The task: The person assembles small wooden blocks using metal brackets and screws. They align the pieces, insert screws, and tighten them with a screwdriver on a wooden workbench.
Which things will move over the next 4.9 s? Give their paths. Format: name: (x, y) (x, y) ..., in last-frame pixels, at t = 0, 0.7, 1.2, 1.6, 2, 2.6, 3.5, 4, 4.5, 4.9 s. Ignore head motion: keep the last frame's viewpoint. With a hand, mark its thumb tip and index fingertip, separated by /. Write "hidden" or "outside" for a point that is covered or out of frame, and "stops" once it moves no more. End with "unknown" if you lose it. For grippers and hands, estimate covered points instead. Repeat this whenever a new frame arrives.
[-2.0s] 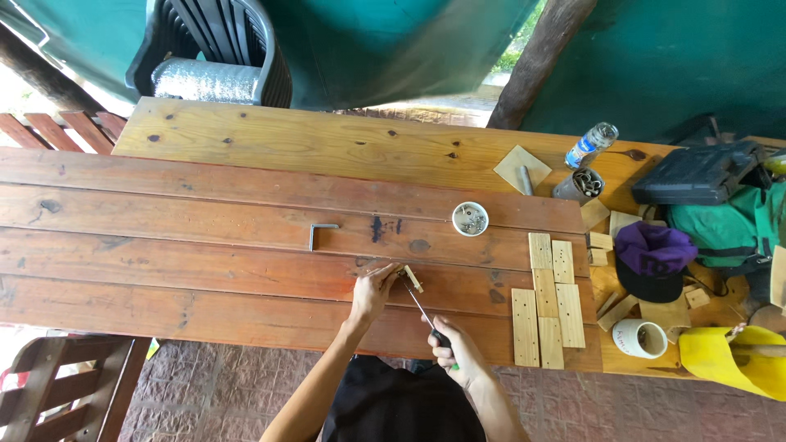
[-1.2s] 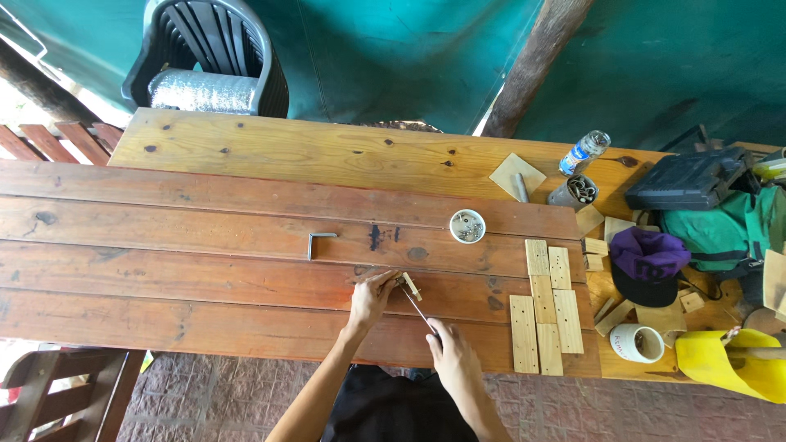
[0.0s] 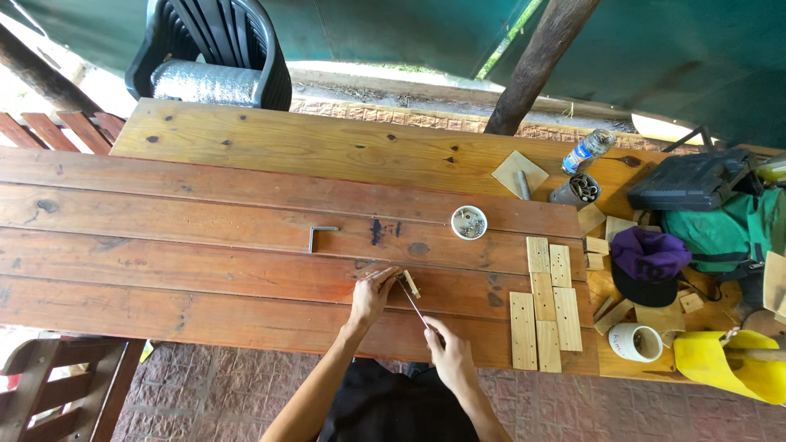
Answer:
screwdriver with black and green handle: (425, 323) (425, 332) (428, 321) (426, 326) (428, 329) (426, 329) (420, 324) (425, 326) (423, 316) (427, 285)
L-shaped wooden block assembly: (405, 277) (406, 276) (406, 278) (407, 277) (405, 277) (407, 280) (404, 282) (405, 271) (409, 261) (407, 225)
left hand: (394, 279)/(397, 268) (394, 278)/(398, 268) (394, 278)/(399, 269) (393, 278)/(399, 268) (392, 278)/(397, 267) (394, 281)/(400, 270) (392, 282)/(398, 272) (392, 272)/(397, 261) (391, 274)/(393, 255) (388, 240)/(388, 223)
right hand: (428, 332)/(426, 320) (426, 330)/(418, 316) (432, 332)/(430, 315) (427, 331)/(424, 320) (433, 324)/(420, 319) (429, 335)/(422, 332) (425, 335)/(422, 322) (430, 321)/(418, 320) (425, 328)/(421, 315) (431, 303)/(426, 288)

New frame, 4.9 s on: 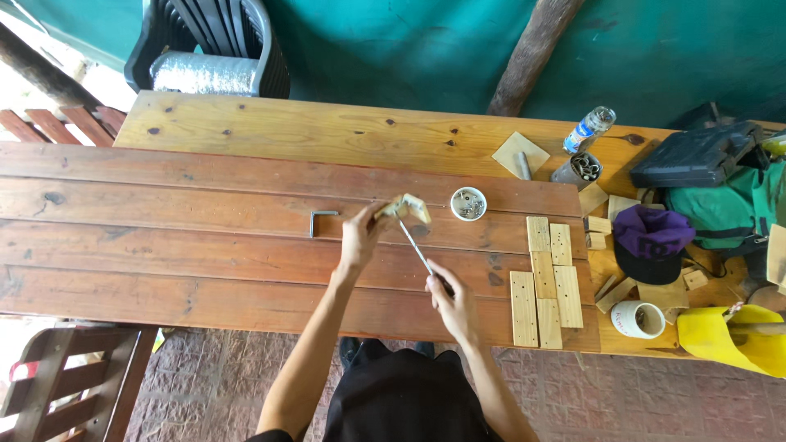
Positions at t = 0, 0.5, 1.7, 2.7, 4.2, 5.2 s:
screwdriver with black and green handle: (426, 264) (426, 257) (424, 306) (421, 312) (417, 303) (417, 300)
L-shaped wooden block assembly: (405, 205) (405, 192) (410, 256) (409, 251) stops
left hand: (387, 221)/(387, 203) (384, 207)/(382, 186) (386, 265)/(394, 248) stops
right hand: (431, 281)/(425, 267) (433, 275)/(428, 257) (427, 321)/(424, 301) (426, 315)/(420, 301) (419, 312)/(420, 295) (415, 314)/(416, 296)

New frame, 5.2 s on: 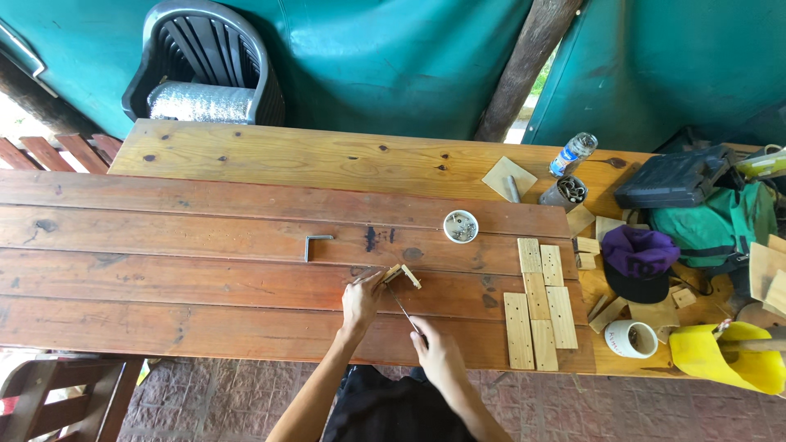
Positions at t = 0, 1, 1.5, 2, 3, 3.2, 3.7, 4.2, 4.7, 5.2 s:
right hand: (409, 337)/(410, 319) (422, 329)/(414, 325) (419, 325)/(412, 320) (419, 329)/(420, 317) (412, 335)/(412, 321) (416, 327)/(411, 313) (418, 329)/(416, 314) (414, 331)/(417, 310) (416, 324)/(413, 318) (418, 318)/(422, 324)

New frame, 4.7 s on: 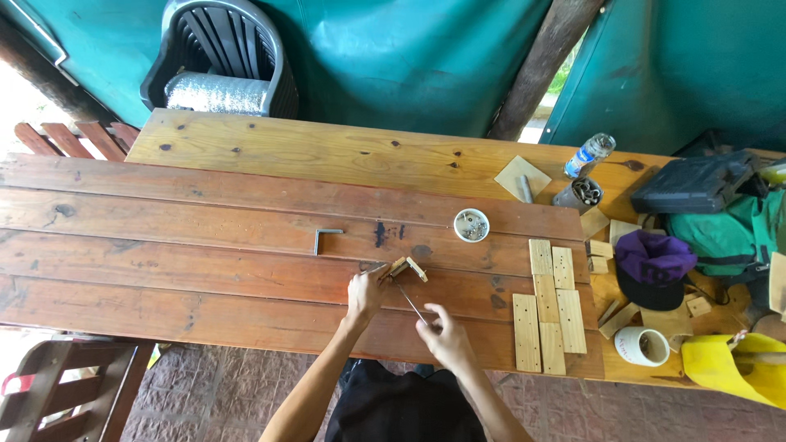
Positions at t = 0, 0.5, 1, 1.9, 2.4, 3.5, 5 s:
screwdriver with black and green handle: (422, 318) (424, 322) (424, 323) (421, 316) (435, 282) (429, 275) (436, 306)
L-shaped wooden block assembly: (405, 264) (405, 263) (407, 264) (406, 264) (400, 207) (417, 207) (399, 261)
left hand: (387, 278)/(390, 263) (388, 279)/(389, 263) (386, 282)/(390, 262) (387, 277)/(389, 265) (381, 223)/(382, 213) (387, 222)/(398, 207) (394, 266)/(387, 246)
right hand: (423, 321)/(419, 315) (424, 315)/(428, 320) (425, 314)/(430, 323) (423, 319)/(419, 316) (437, 293)/(430, 284) (434, 295)/(431, 277) (442, 325)/(438, 318)

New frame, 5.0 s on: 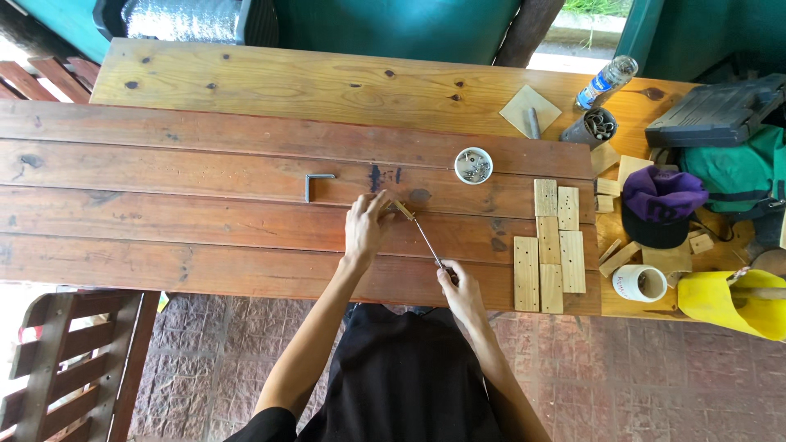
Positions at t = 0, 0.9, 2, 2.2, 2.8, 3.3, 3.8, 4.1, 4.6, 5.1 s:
screwdriver with black and green handle: (435, 254) (446, 255) (475, 244) stops
L-shaped wooden block assembly: (395, 207) (392, 210) (392, 210) (392, 210) (370, 162) stops
left hand: (391, 213)/(383, 192) (382, 239)/(364, 211) (378, 242)/(364, 219) (382, 231)/(365, 208) (370, 181)/(362, 179) (392, 215)/(369, 205) (406, 253)/(392, 221) (407, 255)/(392, 219) (316, 207)/(314, 212) (304, 194)/(302, 192)
right hand: (440, 272)/(437, 265) (447, 273)/(450, 261) (443, 246)/(452, 229) (419, 232)/(424, 216) (421, 233)/(419, 230) stops

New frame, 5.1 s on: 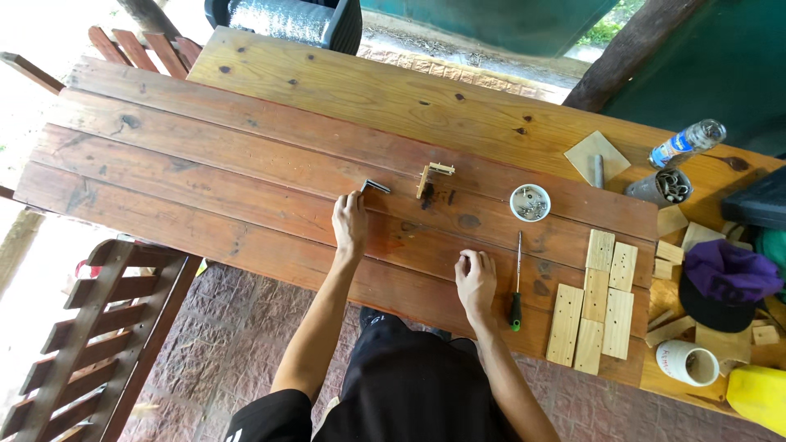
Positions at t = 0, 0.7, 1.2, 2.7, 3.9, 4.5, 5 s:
metal L-bracket: (366, 185) (430, 233) (451, 240) stops
left hand: (360, 197)/(359, 195) (416, 234)/(416, 235) (442, 255)/(434, 249) (445, 275)/(447, 234) (443, 268)/(439, 231) stops
right hand: (464, 259)/(462, 254) (445, 262)/(456, 250) (461, 250)/(466, 247) (467, 260)/(475, 247) (475, 265)/(477, 254) (476, 268)/(481, 257) (577, 267)/(591, 268)

